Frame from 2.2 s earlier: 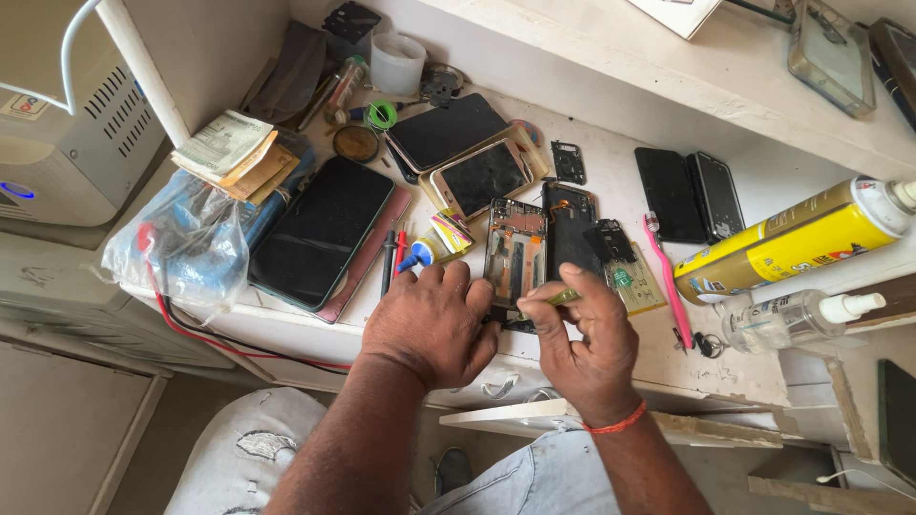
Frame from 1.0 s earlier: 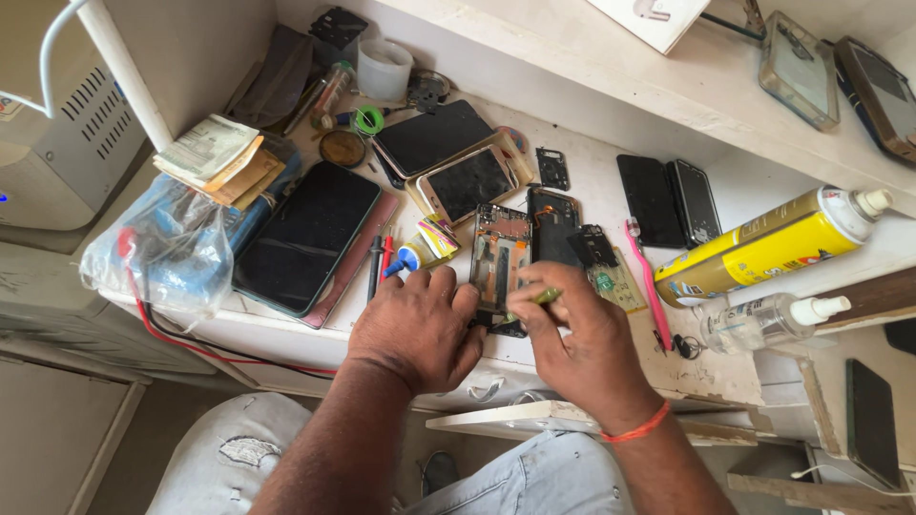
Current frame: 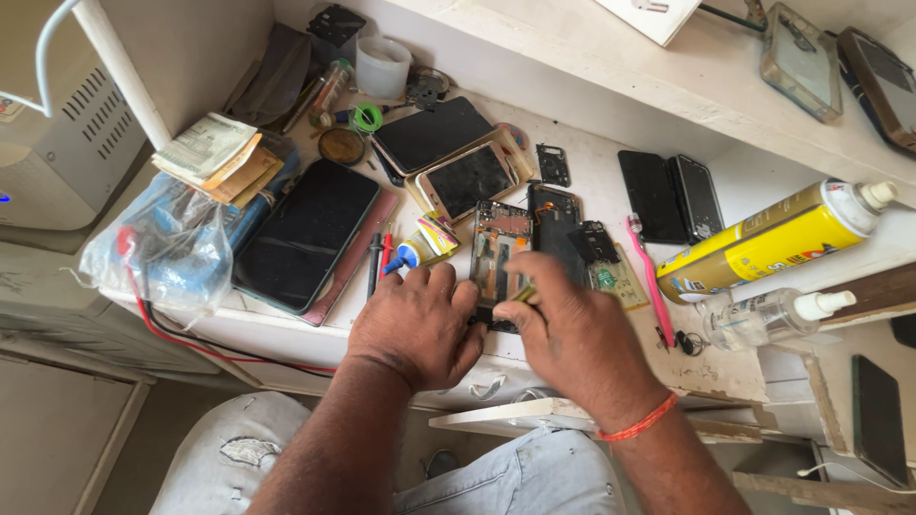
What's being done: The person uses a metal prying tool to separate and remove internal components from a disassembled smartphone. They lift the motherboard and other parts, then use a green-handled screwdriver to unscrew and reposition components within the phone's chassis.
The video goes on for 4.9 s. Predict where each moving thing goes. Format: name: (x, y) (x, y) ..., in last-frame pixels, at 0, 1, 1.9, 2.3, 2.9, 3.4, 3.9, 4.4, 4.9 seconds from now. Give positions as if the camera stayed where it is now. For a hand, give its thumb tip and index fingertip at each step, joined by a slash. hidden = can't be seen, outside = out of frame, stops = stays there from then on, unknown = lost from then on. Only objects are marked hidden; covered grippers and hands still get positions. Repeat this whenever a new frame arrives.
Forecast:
green-handled screwdriver: (524, 293) (532, 291) (530, 285) (527, 288) (533, 296) (671, 303) (668, 314) (666, 318) (584, 291)
left hand: (476, 333)/(452, 305) (477, 334)/(453, 305) (477, 330)/(458, 291) (446, 310)/(460, 289) (459, 311)/(434, 293) (463, 318)/(435, 303) stops
right hand: (504, 310)/(515, 259) (507, 300)/(525, 274) (500, 290)/(532, 273) (513, 297)/(517, 269) (523, 305)/(528, 284) (666, 295)/(698, 281) (695, 273)/(677, 267) (675, 277)/(664, 280) (555, 278)/(557, 263)

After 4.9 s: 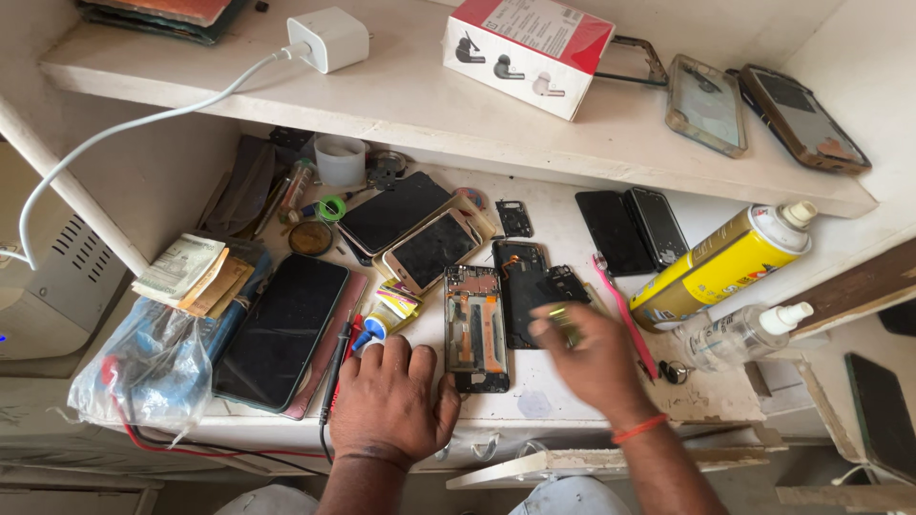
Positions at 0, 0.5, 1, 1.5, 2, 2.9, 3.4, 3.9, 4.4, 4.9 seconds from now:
green-handled screwdriver: (567, 330) (481, 316) (484, 311) (487, 308) (480, 291) (535, 352) (618, 325) (651, 304) (650, 319) (556, 354)
open smartphone chassis: (477, 328) (477, 328) (477, 328) (477, 328) (477, 328) (480, 340) (475, 348) stops
white phone battery with yellow edges: (591, 322) (591, 322) (591, 322) (591, 322) (591, 322) (591, 322) (592, 314) (597, 314) (580, 311) (492, 347)
left hand: (449, 383)/(425, 366) (459, 383)/(431, 373) (464, 378)/(436, 368) (465, 381)/(438, 369) (464, 380)/(436, 367) (468, 377)/(424, 355) (460, 385)/(433, 333) (476, 386)/(443, 324) (464, 381)/(434, 312) (457, 383)/(430, 339)
right hand: (536, 322)/(537, 307) (469, 324)/(464, 297) (476, 313)/(462, 286) (480, 311)/(468, 297) (474, 303)/(477, 302) (516, 367)/(536, 374) (585, 337)/(611, 337) (610, 319)/(632, 324) (605, 318)/(618, 323) (512, 350)/(523, 361)

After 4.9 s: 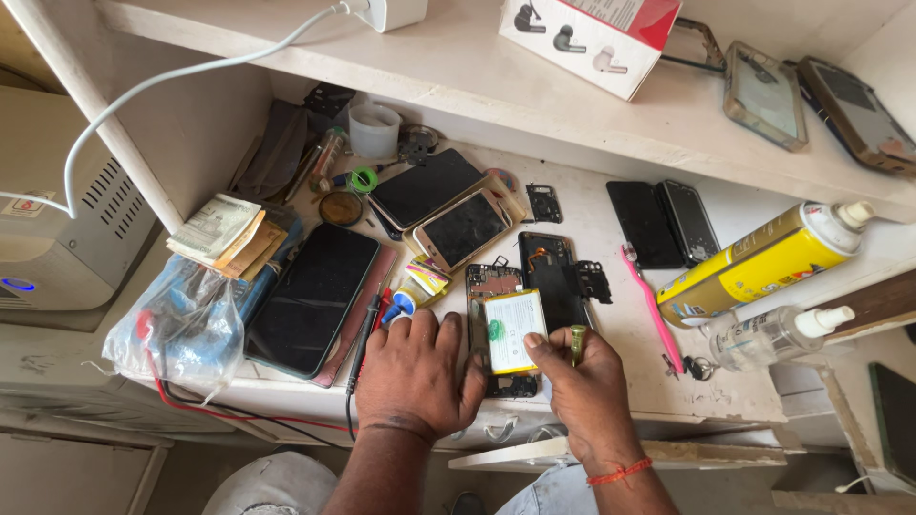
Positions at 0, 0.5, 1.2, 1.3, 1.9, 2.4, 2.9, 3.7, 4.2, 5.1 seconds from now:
green-handled screwdriver: (577, 343) (544, 346) (542, 356) (543, 356) (562, 346) (540, 359) (531, 320) (499, 294) (521, 309) (545, 298)
white phone battery with yellow edges: (515, 332) (497, 336) stops
right hand: (532, 337)/(542, 348) (526, 360)/(510, 355) (524, 371)/(526, 341) (529, 366)/(525, 341) (530, 357)/(527, 346) (518, 366)/(520, 332) (522, 326)/(512, 299) (513, 308)/(513, 308) (524, 319)/(507, 308) (536, 313)/(514, 291)

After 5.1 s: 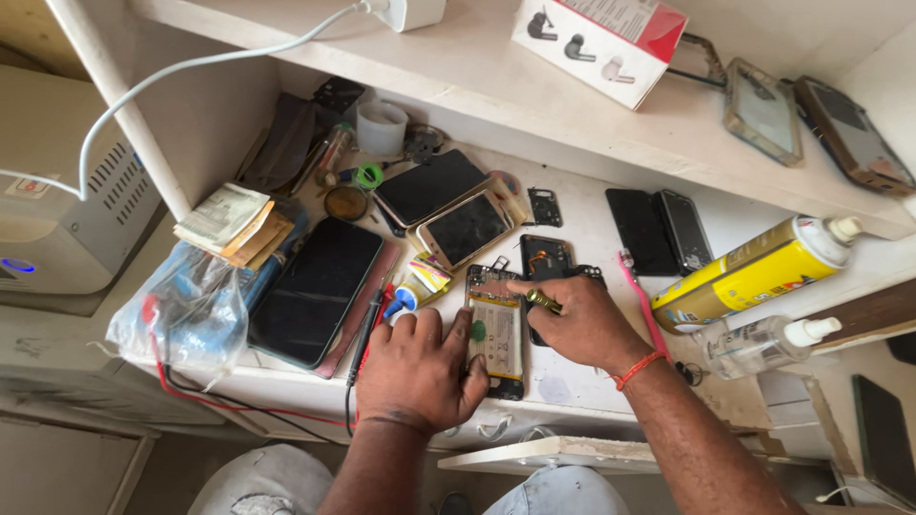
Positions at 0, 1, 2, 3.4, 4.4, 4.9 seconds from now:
green-handled screwdriver: (542, 300) (543, 262) (531, 402) (603, 301) (654, 292) (649, 299)
black motherboard cover plate: (585, 275) (585, 275) (585, 275) (598, 287) (627, 286) (617, 290)
left hand: (478, 363)/(462, 310) (475, 365)/(455, 314) (461, 365)/(452, 317) stops
right hand: (533, 314)/(511, 293) (543, 276)/(520, 243) (498, 406)/(501, 363) (587, 305)/(603, 287) (638, 289)/(639, 306) (631, 298)/(626, 314)

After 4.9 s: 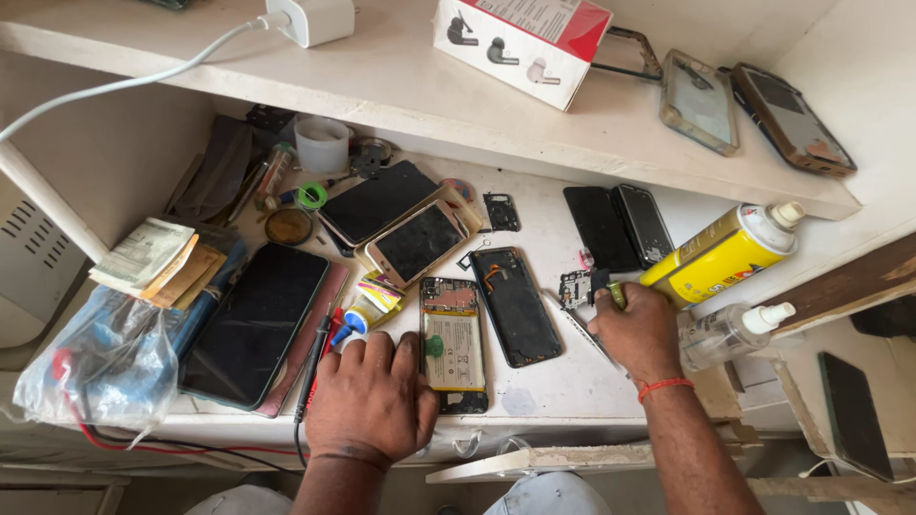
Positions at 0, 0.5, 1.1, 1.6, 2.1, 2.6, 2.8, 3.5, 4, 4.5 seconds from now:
green-handled screwdriver: (617, 295) (626, 291) (637, 271) (485, 303) (492, 335) (473, 352) (477, 354) (472, 353) (514, 305) (491, 313)
open smartphone chassis: (454, 345) (454, 345) (455, 346) (459, 348) (461, 350) (463, 358) stops
black motherboard cover plate: (582, 289) (575, 287) (581, 266) (456, 282) (453, 300) (447, 313) (452, 315) stops
left hand: (426, 387)/(413, 334) (426, 386)/(412, 333) (426, 385)/(413, 332) (436, 395)/(416, 326) (438, 395)/(418, 331) (445, 407)/(427, 340) (447, 409)/(429, 341) (448, 411)/(424, 322) (436, 398)/(425, 311) (433, 347)/(421, 304)
right hand: (599, 295)/(596, 311) (587, 292)/(591, 301) (584, 276)/(592, 260) (485, 303)/(474, 273) (484, 321)/(473, 296) (476, 346)/(457, 319) (475, 347)/(461, 320) (468, 351)/(452, 321) (487, 303)/(489, 288) (470, 319)/(470, 300)

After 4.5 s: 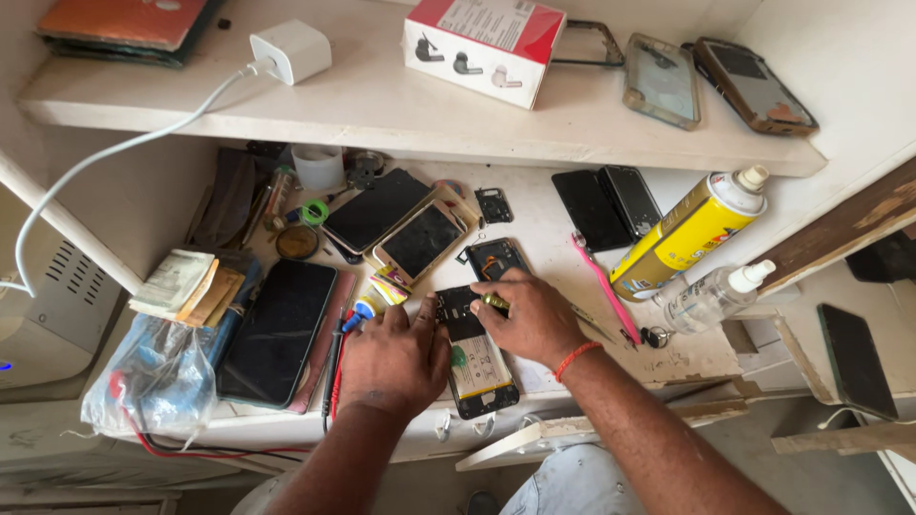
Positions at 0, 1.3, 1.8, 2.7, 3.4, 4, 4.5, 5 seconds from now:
green-handled screwdriver: (495, 302) (460, 334) (523, 314) (564, 308) (552, 323) (540, 323) (482, 297) (490, 286)
open smartphone chassis: (477, 351) (473, 356) (471, 353) (471, 353) (475, 353) (467, 364) stops
black phone back cover with orange flex cable: (498, 265) (498, 265) (498, 265) (525, 280) (514, 283) (482, 335) stops
right hand: (476, 309)/(474, 291) (477, 333)/(456, 305) (506, 307)/(506, 289) (549, 296)/(564, 294) (541, 311)/(537, 293) (504, 336)/(515, 337) (470, 306)/(464, 293) (476, 295)/(472, 290)

